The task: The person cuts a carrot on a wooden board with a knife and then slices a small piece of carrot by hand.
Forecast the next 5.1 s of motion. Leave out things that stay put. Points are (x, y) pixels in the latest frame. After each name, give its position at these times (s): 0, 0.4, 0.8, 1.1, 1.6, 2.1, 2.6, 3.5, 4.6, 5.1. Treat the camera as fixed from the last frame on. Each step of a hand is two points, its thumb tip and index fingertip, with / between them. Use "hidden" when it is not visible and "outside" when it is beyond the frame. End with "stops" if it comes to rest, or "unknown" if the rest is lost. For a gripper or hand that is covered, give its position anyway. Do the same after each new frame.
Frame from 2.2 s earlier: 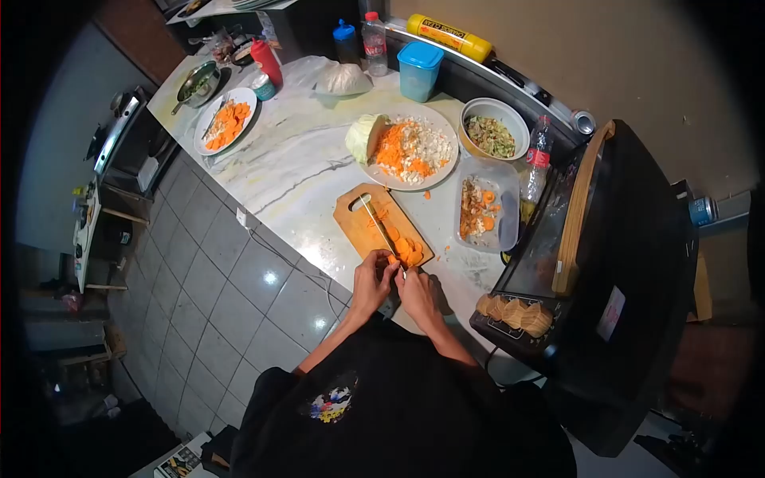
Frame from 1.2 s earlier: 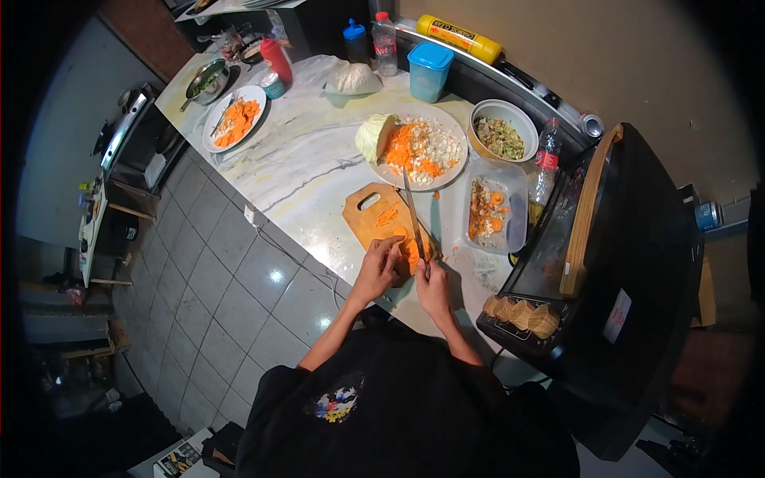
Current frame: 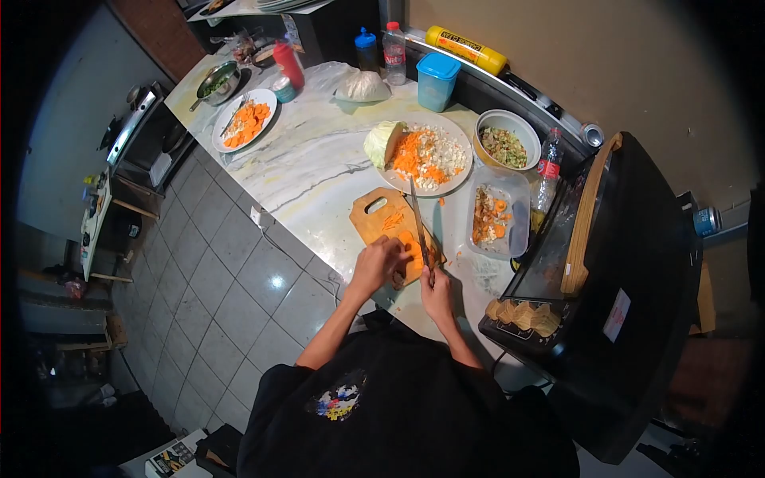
long kitchen knife: (421, 231) (418, 235) (417, 238) (411, 242) (406, 247) (404, 246) (400, 242) (394, 244) (402, 241) (403, 241)
left hand: (407, 255)/(399, 250) (404, 230)/(397, 231) (397, 234)/(392, 228) (394, 244)/(395, 237) (402, 253)/(397, 245) stops
right hand: (425, 265)/(427, 279) (423, 267)/(426, 282) (422, 269)/(426, 282) (418, 273)/(423, 285) (416, 279)/(422, 287) (412, 280)/(419, 282) (412, 280)/(420, 284) (406, 272)/(414, 276) stops

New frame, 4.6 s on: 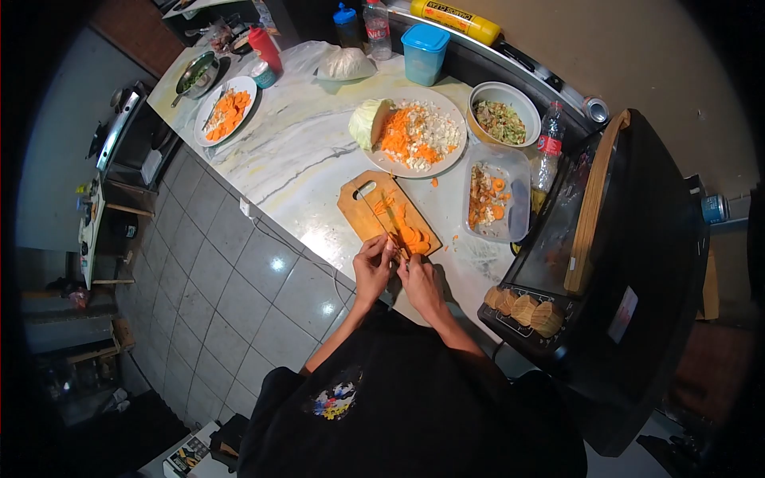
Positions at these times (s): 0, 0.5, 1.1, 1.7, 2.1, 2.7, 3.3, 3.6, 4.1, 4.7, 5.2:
long kitchen knife: (393, 227) (394, 227) (386, 241) (396, 242) (396, 240) (396, 240) (392, 233) (394, 236) (392, 232) (390, 228) (397, 229)
small carrot chunk: (392, 239) (392, 241) hidden hidden hidden hidden hidden hidden (383, 231) (377, 229) (382, 241)
left hand: (392, 244)/(390, 235) (391, 246)/(388, 237) (422, 208)/(431, 181) (425, 204)/(437, 177) (424, 200)/(436, 174) (427, 202)/(440, 175) (397, 178)/(406, 156) (408, 193)/(414, 165) (397, 187)/(400, 163) (383, 239)/(377, 224) (387, 247)/(377, 236)

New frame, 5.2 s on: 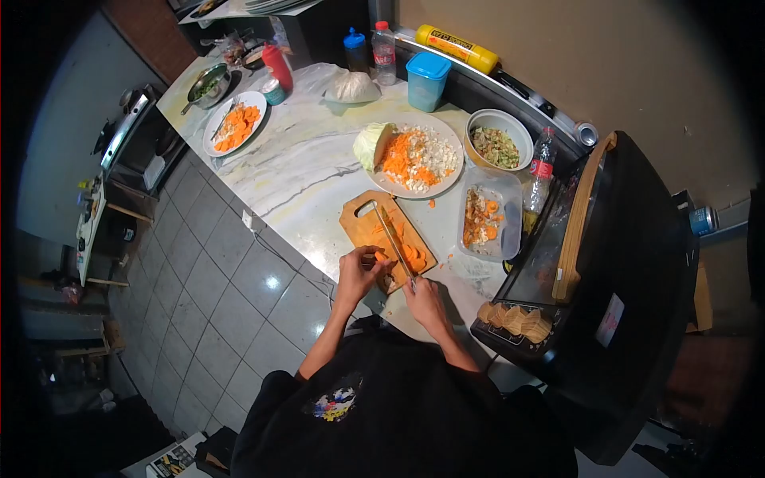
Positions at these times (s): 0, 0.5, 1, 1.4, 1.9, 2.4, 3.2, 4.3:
small carrot chunk: (381, 257) (375, 248) (375, 243) (381, 249) (386, 250) (390, 256) stops
left hand: (386, 262)/(377, 252) (383, 248)/(377, 234) (383, 242)/(379, 230) (389, 251)/(379, 243) (389, 252)/(385, 246) (391, 259)/(389, 251) (391, 262)/(388, 253) (395, 265)/(393, 257)
right hand: (407, 281)/(415, 287) (411, 280)/(419, 296) (411, 283)/(421, 299) (411, 286)/(418, 305) (408, 287)/(416, 296) (406, 285)/(413, 290) (402, 282)/(412, 278) (401, 279)/(410, 279)

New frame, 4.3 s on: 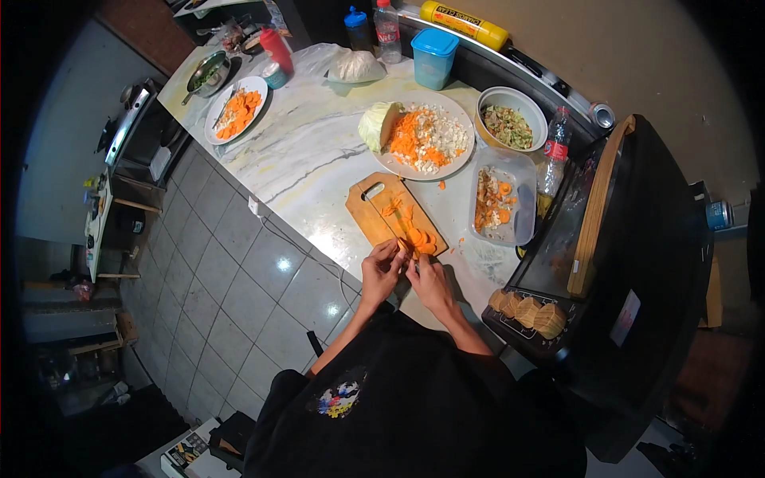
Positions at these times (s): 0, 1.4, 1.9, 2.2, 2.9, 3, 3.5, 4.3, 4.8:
long kitchen knife: (393, 232) (390, 237) (390, 236) (396, 245) (397, 248) stops
left hand: (403, 251)/(401, 242) (400, 259)/(398, 247) (390, 256)/(391, 245) (385, 237)/(391, 220) (431, 216)/(442, 191) (430, 214)/(442, 189) (437, 221)/(447, 192) (439, 220)/(456, 186) (441, 220)/(457, 186)

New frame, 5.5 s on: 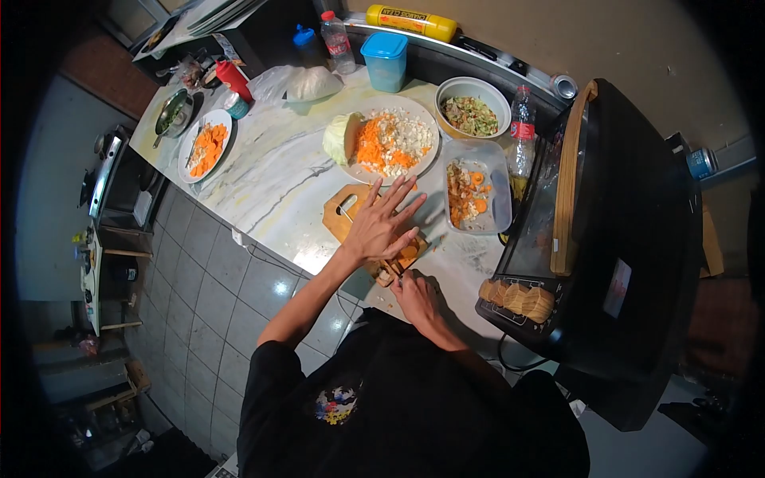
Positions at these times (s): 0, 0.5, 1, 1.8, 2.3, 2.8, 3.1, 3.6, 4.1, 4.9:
long kitchen knife: (385, 259) (385, 255) (387, 253) (376, 241) (373, 240) (371, 236) (380, 232) (380, 238) (373, 230) (362, 222)
small carrot chunk: (388, 259) (388, 259) (388, 259) (384, 258) (371, 260) (368, 255) (366, 262) (367, 257) (374, 258) (368, 262)
left hand: (416, 231)/(425, 196) (410, 220)/(420, 187) (412, 215)/(423, 187) (390, 258)/(379, 253) (374, 261)/(370, 252) (368, 263)/(369, 249) (376, 267)/(367, 244) (369, 253)/(370, 249) (367, 253)/(377, 252) (360, 259)/(373, 252)
right hand: (395, 281)/(407, 281) (396, 281)/(408, 282) (397, 280)/(409, 281) (398, 274)/(407, 277) (393, 272)/(404, 275) (393, 268)/(405, 271) (390, 258)/(399, 261) (395, 273)/(403, 278) (390, 274)/(399, 283) (385, 284)/(390, 284)

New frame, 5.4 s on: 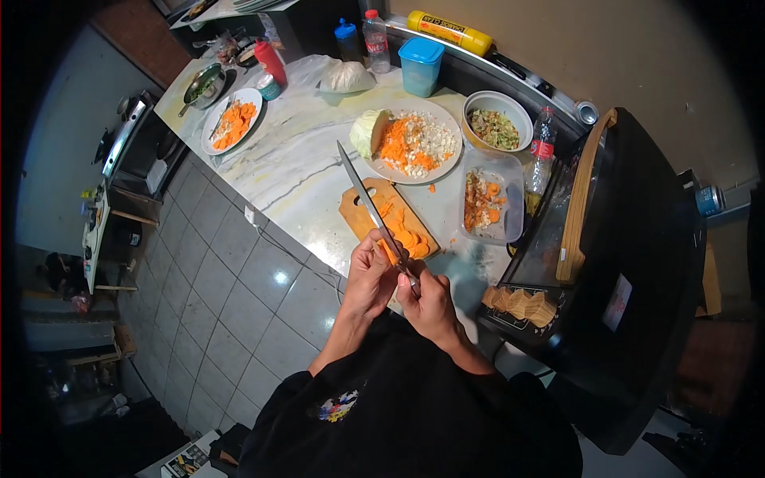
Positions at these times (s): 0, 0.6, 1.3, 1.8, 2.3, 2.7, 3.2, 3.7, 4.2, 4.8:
long kitchen knife: (377, 216) (358, 238) (354, 240) (357, 240) (369, 227) (369, 232) (385, 223) (388, 221) stops
left hand: (378, 249)/(392, 241) (386, 259)/(387, 246) (389, 256)/(386, 244) (394, 261)/(389, 251) (387, 257)/(393, 246) (385, 253)/(396, 248) (390, 245)/(402, 226) (393, 247)/(401, 242) (398, 248)/(412, 231) (389, 239)/(400, 240)
right hand: (398, 277)/(402, 269) (390, 287)/(401, 268) (391, 288)/(403, 269) (394, 287)/(406, 271) (397, 283)/(405, 271) (398, 282)/(407, 270) (403, 278)/(412, 279) stops

